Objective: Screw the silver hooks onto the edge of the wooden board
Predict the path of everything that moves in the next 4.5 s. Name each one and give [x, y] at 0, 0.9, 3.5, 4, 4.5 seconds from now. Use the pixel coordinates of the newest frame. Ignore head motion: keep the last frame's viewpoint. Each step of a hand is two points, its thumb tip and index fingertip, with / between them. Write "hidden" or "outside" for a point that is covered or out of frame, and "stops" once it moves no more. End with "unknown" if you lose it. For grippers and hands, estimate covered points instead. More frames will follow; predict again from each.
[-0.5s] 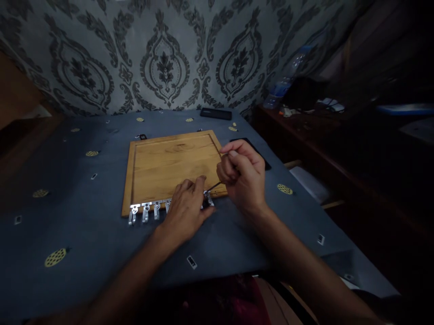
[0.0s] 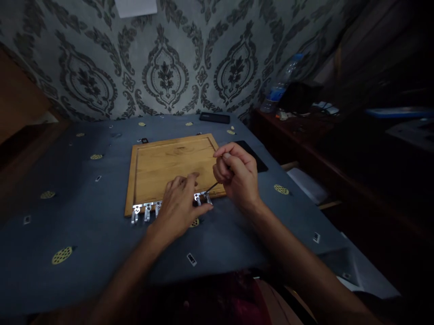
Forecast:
yellow-handled screwdriver: [214, 186] [223, 180] [209, 165] [210, 167] [206, 166]
left hand: [209, 203]/[201, 176] [118, 172]/[116, 170] [116, 145]/[111, 141] [115, 145]/[110, 141] [112, 146]/[113, 145]
right hand: [221, 155]/[219, 157] [234, 153]/[231, 154] [213, 161]/[216, 151] stops

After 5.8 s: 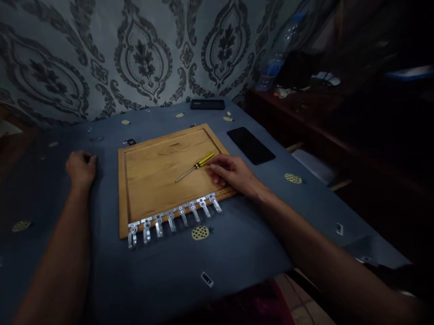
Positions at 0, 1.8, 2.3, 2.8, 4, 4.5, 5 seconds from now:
silver metal hook: hidden hidden hidden hidden [187, 241] [202, 238] [245, 207]
left hand: [95, 156]/[93, 156] [92, 141]/[85, 137] [96, 147]/[90, 141] [92, 143]/[85, 137] [183, 245]/[177, 245] [195, 229]/[197, 217] [170, 180]/[171, 176]

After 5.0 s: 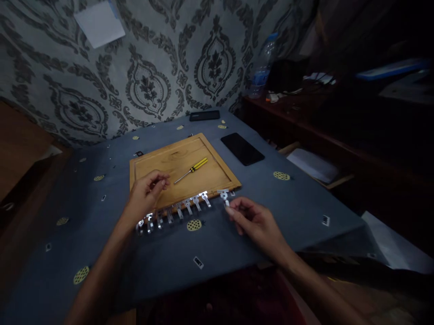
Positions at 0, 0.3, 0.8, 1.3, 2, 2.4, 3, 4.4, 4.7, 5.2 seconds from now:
silver metal hook: [226, 199] [225, 201] [224, 202] [220, 199] [216, 195] [216, 194] [216, 195] [217, 192] stops
left hand: [167, 180]/[169, 178] [169, 178]/[171, 177] [176, 166]/[178, 168] [210, 199]/[211, 183] [217, 208]/[217, 181] [215, 203]/[216, 181] stops
right hand: [223, 206]/[229, 213] [224, 209]/[229, 217] [224, 212]/[229, 220] [220, 206]/[225, 213] [215, 199]/[222, 204] [215, 198]/[223, 204] [220, 195]/[211, 191] [224, 193]/[216, 194] stops

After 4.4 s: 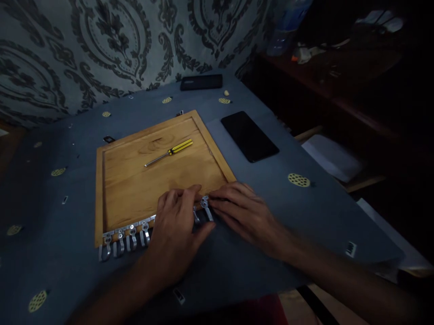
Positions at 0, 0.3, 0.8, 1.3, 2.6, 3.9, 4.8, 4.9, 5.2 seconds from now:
right hand: [216, 208]/[206, 208] [214, 208]/[206, 208] [215, 207]/[206, 208] [214, 208]/[206, 210] [220, 216]/[206, 211] [214, 222]/[202, 215] [209, 224]/[200, 213] stops

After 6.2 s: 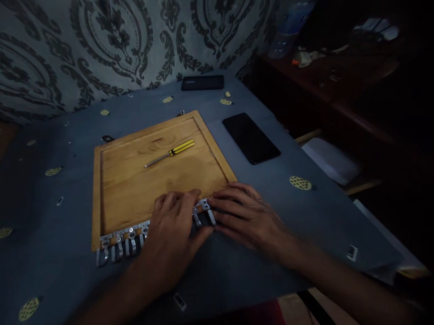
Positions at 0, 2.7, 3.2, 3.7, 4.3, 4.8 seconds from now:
right hand: [213, 222]/[205, 217] [212, 224]/[205, 214] [212, 224]/[205, 214] [211, 225]/[205, 217] [212, 224]/[204, 216] [212, 217]/[203, 207]

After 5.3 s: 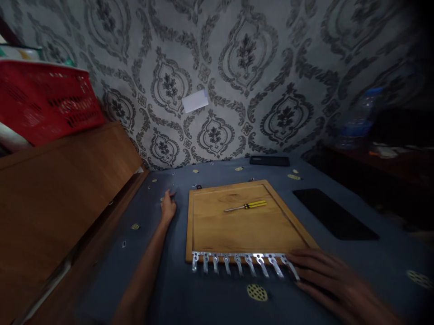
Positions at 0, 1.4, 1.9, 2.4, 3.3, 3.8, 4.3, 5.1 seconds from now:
left hand: [178, 196]/[174, 191] [175, 186]/[171, 183] [175, 187]/[171, 184] unknown

